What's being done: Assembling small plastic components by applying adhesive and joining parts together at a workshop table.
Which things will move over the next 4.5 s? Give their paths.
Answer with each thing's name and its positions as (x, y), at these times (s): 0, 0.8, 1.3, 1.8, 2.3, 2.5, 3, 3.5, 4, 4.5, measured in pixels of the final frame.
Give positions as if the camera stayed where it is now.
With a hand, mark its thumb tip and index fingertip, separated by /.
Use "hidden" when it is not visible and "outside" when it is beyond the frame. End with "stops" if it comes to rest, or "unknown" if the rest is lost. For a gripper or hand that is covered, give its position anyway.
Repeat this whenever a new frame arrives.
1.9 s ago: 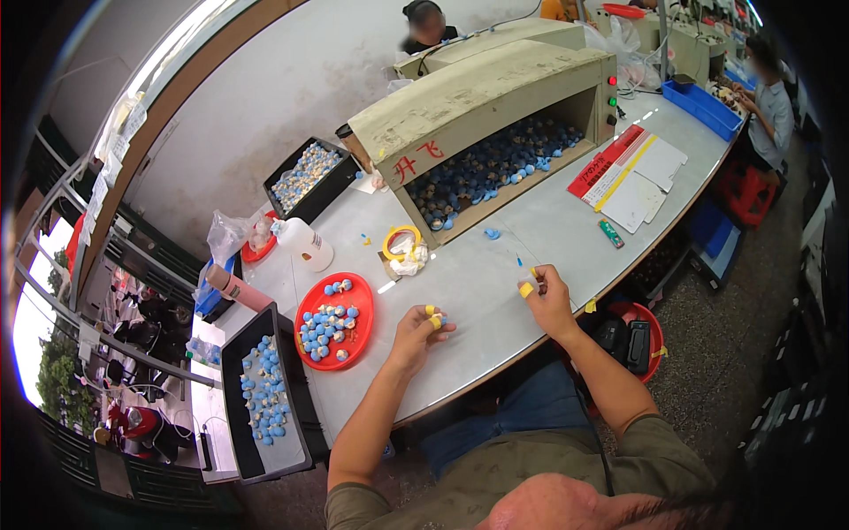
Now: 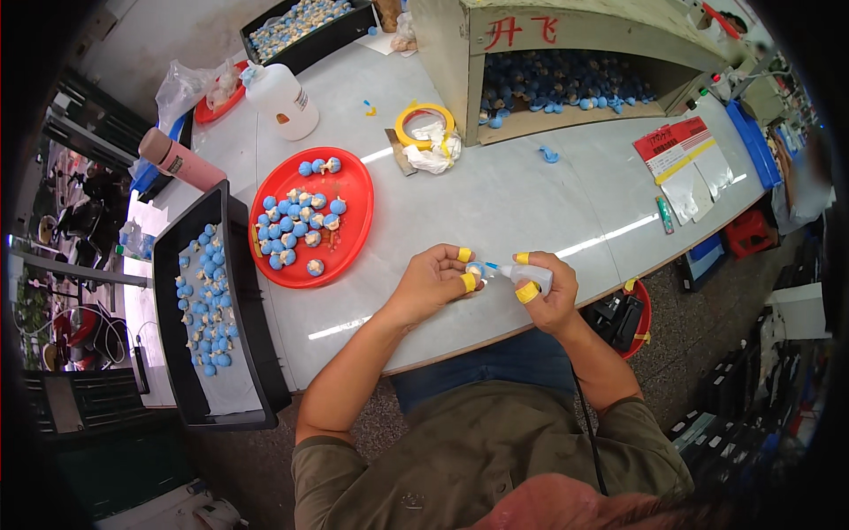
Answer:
small glue bottle with blue nozzle: (528, 277) (522, 281) (512, 299) (511, 296) (512, 295) (512, 296) (512, 300) (513, 297) (524, 289) (518, 294)
right hand: (519, 281)/(523, 259) (510, 283)/(517, 264) (504, 297)/(512, 283) (504, 294)/(511, 278) (504, 294)/(511, 278) (504, 294)/(513, 281) (504, 299)/(512, 283) (504, 293)/(513, 280) (515, 287)/(522, 276) (509, 294)/(514, 278)

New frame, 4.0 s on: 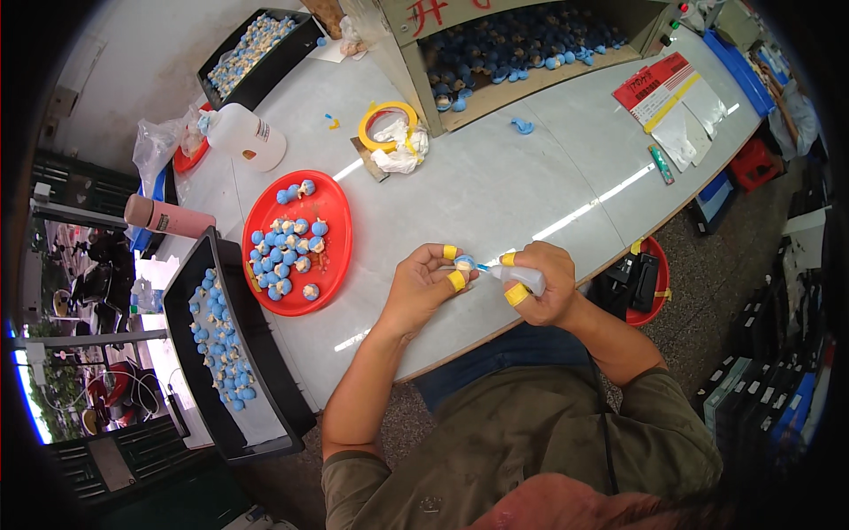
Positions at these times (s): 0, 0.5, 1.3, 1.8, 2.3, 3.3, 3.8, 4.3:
small glue bottle with blue nozzle: (519, 277) (512, 284) (521, 274) (515, 268) (511, 270) (631, 164) (624, 162) (624, 162)
blue and cream toy head: (464, 265) (465, 266) (461, 263) (467, 266) (466, 269) (446, 251) (441, 241) (438, 231)
small blue plastic cap piece: (524, 127) (524, 127) (524, 127) (524, 127) (524, 127) (524, 127) (523, 126) (468, 186)
left hand: (468, 273)/(462, 252) (468, 278)/(462, 252) (466, 273)/(461, 250) (466, 266)/(468, 252) (466, 270)/(468, 255) (450, 256)/(445, 240) (445, 246)/(440, 232) (443, 237)/(435, 224)
right hand: (510, 276)/(514, 263) (505, 284)/(506, 267) (510, 276)/(514, 259) (505, 271)/(511, 253) (503, 274)/(505, 255) (622, 162)/(640, 154) (541, 125)/(518, 105) (482, 188)/(466, 168)

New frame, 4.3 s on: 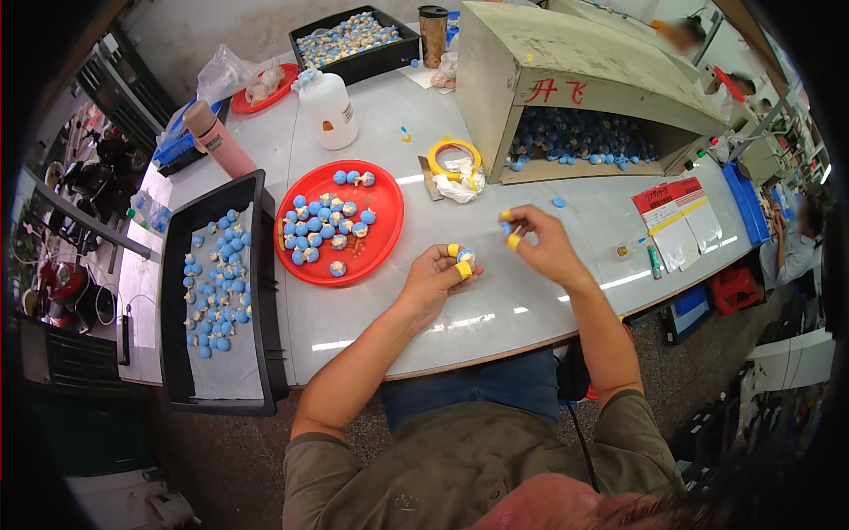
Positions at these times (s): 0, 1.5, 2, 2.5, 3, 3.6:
small blue plastic cap piece: (507, 229) (475, 253) (480, 255) stops
left hand: (472, 264)/(465, 253) (457, 254)/(465, 246) (466, 258)/(472, 248) (470, 259)/(476, 251) (475, 262)/(478, 253) (477, 264)/(479, 255)
right hand: (515, 236)/(509, 215) (484, 258)/(479, 244) (490, 260)/(482, 244) (492, 262)/(487, 248) (504, 265)/(488, 251) (505, 265)/(491, 253)

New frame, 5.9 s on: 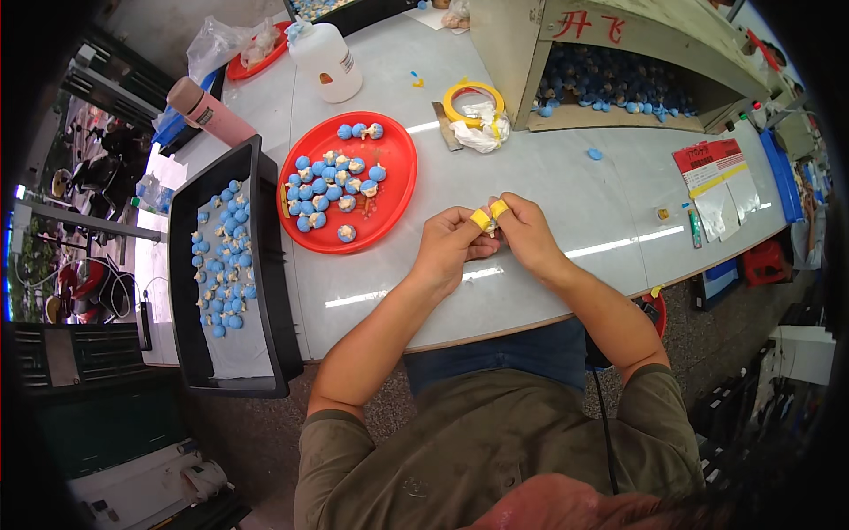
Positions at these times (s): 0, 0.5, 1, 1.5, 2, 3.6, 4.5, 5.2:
blue and cream toy head: (491, 225) (494, 230) (494, 229) (482, 206) (489, 210) stops
left hand: (484, 208)/(489, 219) (488, 213)/(492, 224) (489, 210)/(492, 224) (476, 199)/(478, 201) (483, 213)/(484, 204) (482, 217)/(483, 212) (479, 215)/(478, 205) (478, 216)/(478, 207)
right hand: (493, 200)/(496, 222) (498, 205)/(502, 226) (498, 206)/(501, 225) (495, 204)/(494, 203) (501, 206)/(496, 199) (498, 218)/(491, 210) stops

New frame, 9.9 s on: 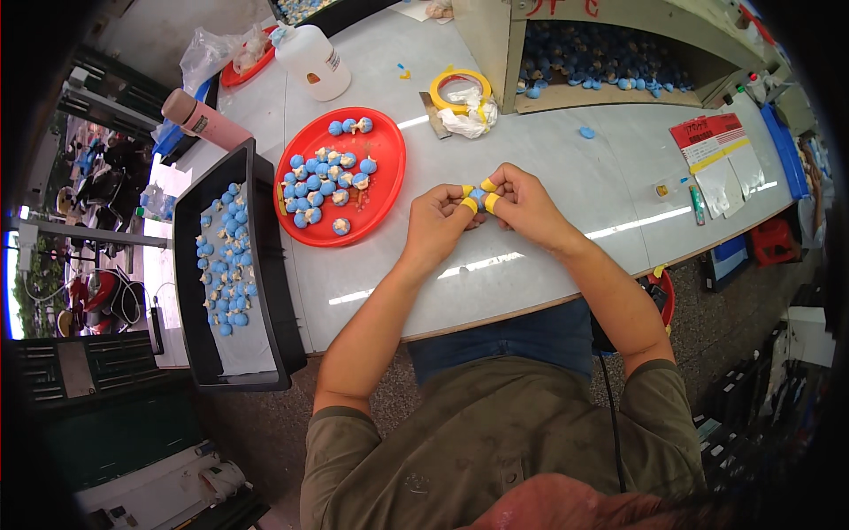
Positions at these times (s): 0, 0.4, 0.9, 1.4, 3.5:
blue and cream toy head: (478, 197) (473, 190) (469, 185) (471, 181) (486, 176)
small blue plastic cap piece: (478, 195) (476, 189) (471, 184) (474, 179) (490, 175)
left hand: (474, 199)/(475, 193) (454, 194)/(458, 189) (461, 186)/(467, 181) (462, 182)/(468, 176) (483, 175)/(488, 171)
right hand: (487, 198)/(491, 192) (784, 311)/(739, 360) unknown

